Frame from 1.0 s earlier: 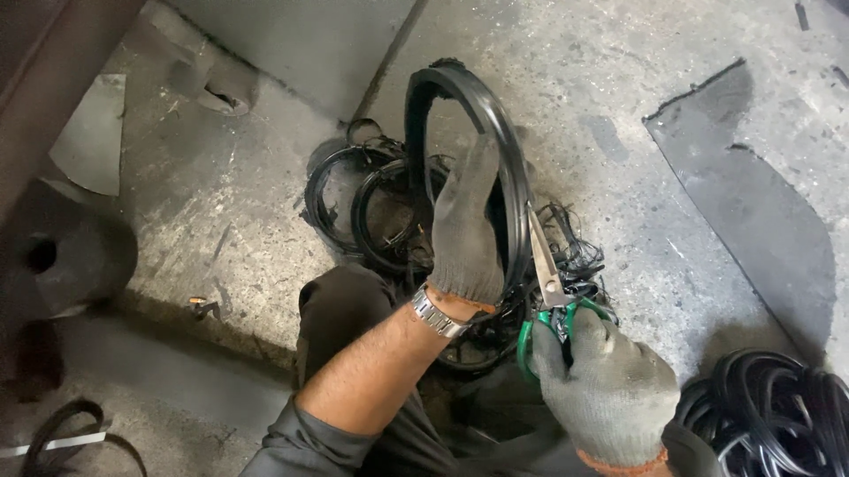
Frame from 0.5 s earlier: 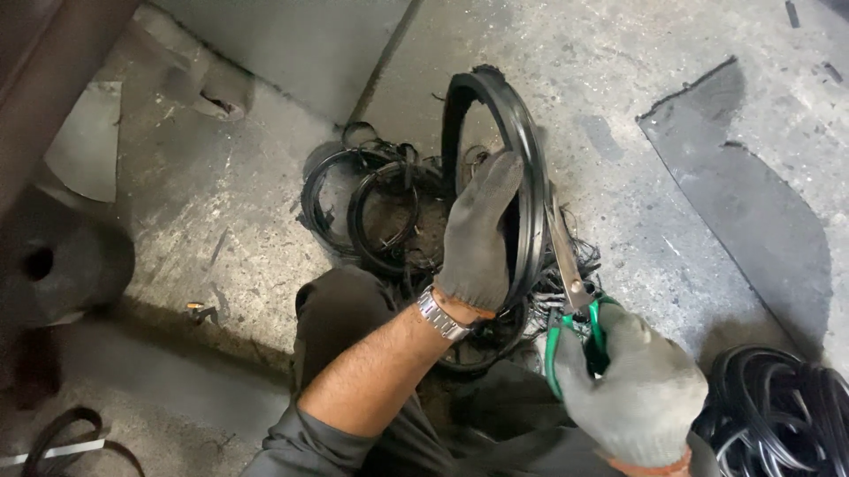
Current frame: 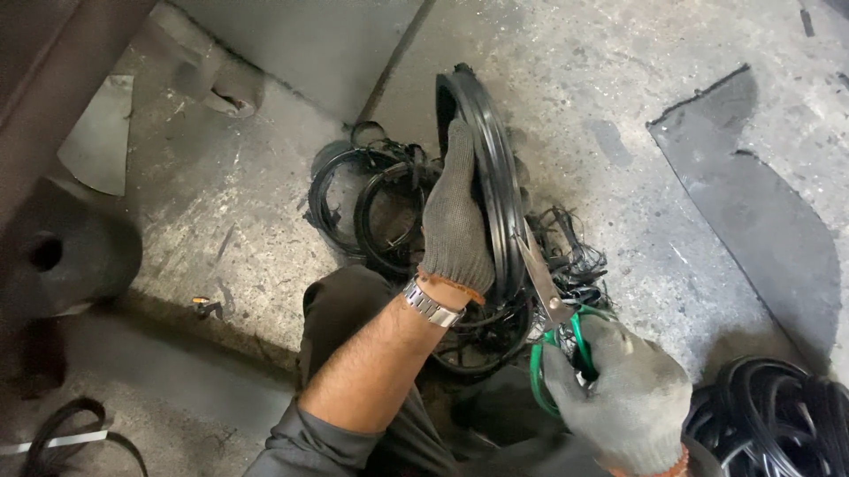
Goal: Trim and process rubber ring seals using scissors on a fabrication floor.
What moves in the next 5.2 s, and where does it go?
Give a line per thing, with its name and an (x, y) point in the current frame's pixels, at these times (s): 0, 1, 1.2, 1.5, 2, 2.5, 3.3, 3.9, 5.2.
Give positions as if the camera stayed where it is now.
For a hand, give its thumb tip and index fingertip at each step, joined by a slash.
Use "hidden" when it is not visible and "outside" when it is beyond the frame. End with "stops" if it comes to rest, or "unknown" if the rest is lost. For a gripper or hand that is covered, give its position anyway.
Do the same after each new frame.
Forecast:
black rubber ring seal: (487, 192) (477, 195) (479, 193) (484, 193) (512, 198) (541, 212) (486, 195) (465, 194) (463, 193)
green-handled scissors: (556, 309) (546, 302) (549, 299) (557, 297) (581, 298) (655, 284) (577, 292) (543, 302) (538, 302)
left hand: (462, 130)/(513, 132) (462, 149)/(492, 141) (469, 162)/(498, 143) (494, 163)/(521, 142) (542, 194)/(558, 181) (544, 201)/(563, 190) (465, 121)/(518, 117) (434, 134)/(476, 137) (430, 137)/(470, 138)
right hand: (547, 345)/(576, 332) (529, 336)/(571, 349) (531, 331)/(578, 348) (540, 333)/(587, 337) (559, 335)/(604, 353) (638, 306)/(663, 300) (560, 339)/(596, 310) (533, 337)/(574, 322) (526, 337)/(570, 331)

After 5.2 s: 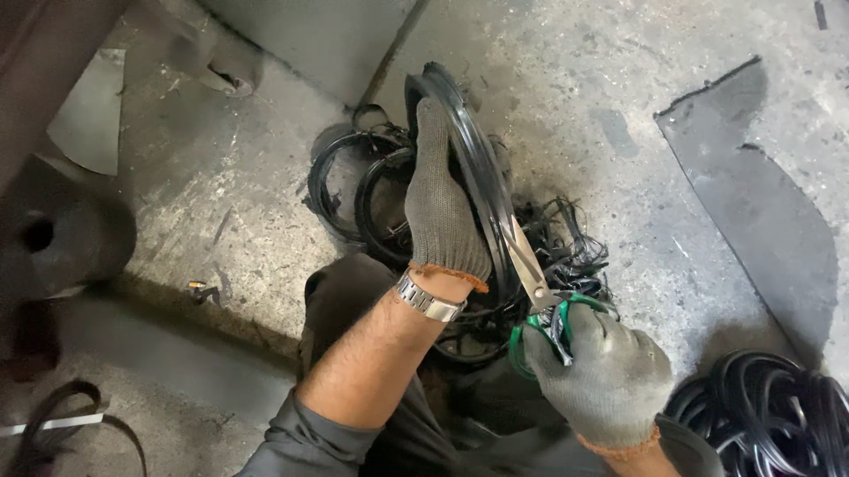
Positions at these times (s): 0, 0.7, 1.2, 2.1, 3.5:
black rubber ring seal: (467, 186) (461, 182) (467, 180) (476, 180) (530, 214)
green-handled scissors: (541, 298) (544, 292) (555, 297) (556, 290) (624, 293)
left hand: (434, 127)/(475, 128) (435, 137)/(469, 128) (444, 129)/(481, 131) (490, 150)/(515, 129) (522, 164)/(560, 171)
right hand: (528, 333)/(573, 328) (533, 326)/(575, 332) (545, 335)/(582, 313) (538, 325)/(584, 336) (615, 318)/(619, 310)

